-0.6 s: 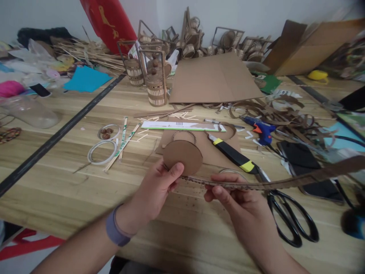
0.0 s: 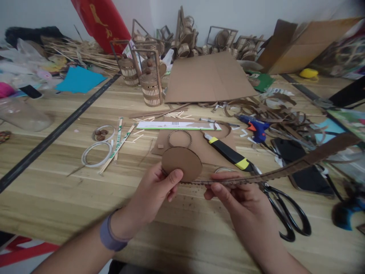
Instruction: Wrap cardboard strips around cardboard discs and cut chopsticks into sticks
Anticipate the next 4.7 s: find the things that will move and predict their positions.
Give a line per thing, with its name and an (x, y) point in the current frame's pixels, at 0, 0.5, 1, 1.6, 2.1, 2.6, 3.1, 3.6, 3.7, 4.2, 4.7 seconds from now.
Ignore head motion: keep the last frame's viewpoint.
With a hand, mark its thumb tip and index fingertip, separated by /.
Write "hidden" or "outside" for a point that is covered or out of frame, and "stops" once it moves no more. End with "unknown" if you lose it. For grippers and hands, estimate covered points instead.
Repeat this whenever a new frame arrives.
brown cardboard disc: (182, 164) (185, 168) (188, 174) (187, 172) (189, 177) (189, 182) (189, 176) (186, 177) (187, 178) stops
corrugated cardboard strip: (259, 179) (261, 177) (250, 177) (241, 180) (230, 183) (215, 187) (212, 188) (202, 192) (200, 193) (197, 197) (194, 197)
left hand: (186, 168)/(175, 178) (187, 172)/(174, 185) (192, 179)/(194, 179) (191, 178)/(188, 184) (190, 183)/(193, 177) (186, 185)/(185, 183) (197, 187)/(200, 178) (195, 185)/(201, 174) (195, 186)/(200, 174) (196, 191)/(201, 180) (194, 188)/(194, 176)
right hand: (211, 181)/(212, 180) (211, 182)/(212, 179) (209, 183)/(208, 182) (212, 184)/(209, 183) (208, 186)/(207, 185) (205, 189)/(205, 199) (199, 189)/(198, 193) (209, 186)/(207, 184) (209, 186)/(206, 185) (206, 187)/(205, 192) (200, 188)/(204, 203)

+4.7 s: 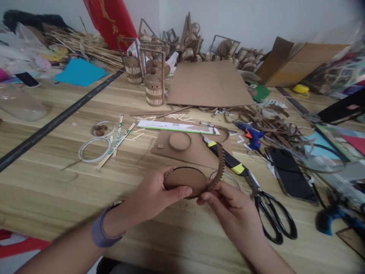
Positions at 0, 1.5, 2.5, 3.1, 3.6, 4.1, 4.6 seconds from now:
brown cardboard disc: (186, 181) (186, 187) (185, 187) (192, 196) (193, 205) stops
corrugated cardboard strip: (193, 197) (191, 200) (188, 201) (193, 209) (185, 194) stops
left hand: (194, 189)/(194, 177) (191, 191)/(184, 188) (188, 190)/(185, 183) (190, 190)/(181, 196) (190, 201)/(180, 206) stops
right hand: (200, 189)/(202, 204) (206, 188)/(203, 193) (199, 189)/(200, 198) (213, 186)/(213, 176) (200, 195)/(199, 193) (199, 196)/(195, 196) (199, 195)/(196, 198)

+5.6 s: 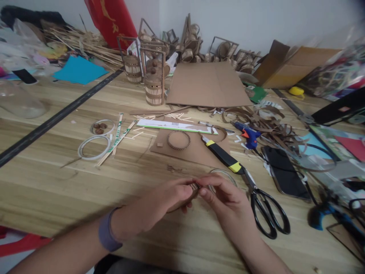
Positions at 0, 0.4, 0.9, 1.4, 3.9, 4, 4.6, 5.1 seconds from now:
brown cardboard disc: (184, 201) (184, 193) (187, 199) (187, 200) (185, 216) stops
corrugated cardboard strip: (193, 190) (195, 192) (198, 198) (196, 197) (199, 216) (199, 215) (197, 220) (196, 221)
black-handled scissors: (261, 199) (261, 199) (261, 199) (261, 199) hidden (277, 249) (226, 227) (226, 226)
left hand: (193, 197)/(204, 194) (194, 203)/(194, 181) (195, 207)/(198, 179) (194, 208)/(197, 179) (194, 232)/(211, 200) (195, 231)/(211, 200) (202, 240)/(211, 200) (195, 231)/(210, 199)
right hand: (198, 188)/(197, 186) (202, 189)/(199, 189) (204, 190)/(200, 193) (203, 188)/(198, 193) unknown

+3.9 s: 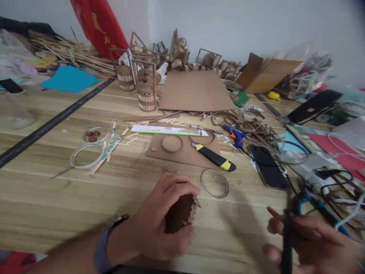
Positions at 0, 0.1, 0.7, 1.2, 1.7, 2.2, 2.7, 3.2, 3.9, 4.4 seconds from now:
brown cardboard disc: (180, 212) (180, 211) (180, 212) (179, 213) (179, 208) (180, 206) (180, 205) (184, 214) (188, 218) (190, 222)
corrugated cardboard strip: (193, 210) (192, 209) (191, 214) (191, 215) (191, 210) (192, 207) (192, 204) (196, 212) (201, 216) (201, 220)
black-handled scissors: hidden (261, 234) (217, 218) (217, 217) (216, 215) (217, 212) (232, 211) (223, 209) (228, 210) (215, 196)
left hand: (189, 226)/(203, 195) (190, 225)/(202, 194) (196, 232)/(202, 194) (190, 226)/(201, 193) (191, 220)/(200, 192) (192, 215)/(199, 191) (190, 216)/(198, 188) (190, 230)/(204, 195) (191, 231)/(204, 194) (195, 231)/(201, 206)

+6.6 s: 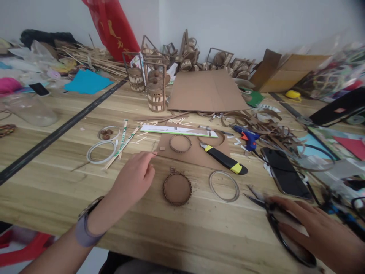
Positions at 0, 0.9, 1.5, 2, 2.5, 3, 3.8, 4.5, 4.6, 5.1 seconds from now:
brown cardboard disc: (177, 188) (176, 192) (181, 190) (184, 186) (190, 196) (193, 202) (194, 190) (194, 183) (192, 186) (188, 200)
corrugated cardboard strip: (177, 203) (167, 201) (171, 201) (175, 199) (190, 215) (193, 219) (195, 211) (199, 182) (193, 173) (188, 219)
left hand: (150, 164)/(158, 161) (170, 166)/(171, 173) (167, 170)/(167, 177) (171, 164)/(174, 163) (188, 176)/(194, 173) (193, 183)/(198, 180) (205, 222)/(197, 179) (192, 187)/(196, 180) (185, 172)/(202, 178) (188, 174)/(201, 181)

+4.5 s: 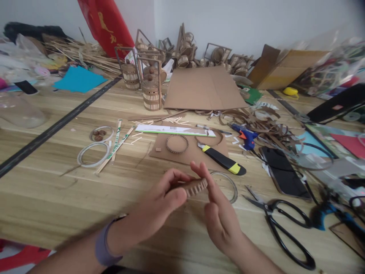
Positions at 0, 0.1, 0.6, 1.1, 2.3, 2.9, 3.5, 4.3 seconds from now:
brown cardboard disc: (189, 190) (187, 192) (184, 206) (188, 197) (190, 208) (187, 197) (188, 204) (184, 195)
corrugated cardboard strip: (195, 189) (188, 178) (183, 227) (185, 184) (189, 225) (187, 216) (188, 223) (183, 218)
left hand: (187, 192)/(192, 184) (180, 176)/(198, 182) (185, 177)/(198, 184) (197, 192)/(199, 188) (192, 187)/(198, 188) (186, 178)/(188, 175) (188, 182)/(194, 186) (179, 172)/(197, 174)
right hand: (205, 205)/(201, 165) (202, 190)/(198, 163) (188, 186)/(179, 181) (194, 185)/(188, 178) (193, 186)/(188, 182) (193, 182)/(188, 169) (194, 183)/(185, 176) (205, 187)/(193, 167)

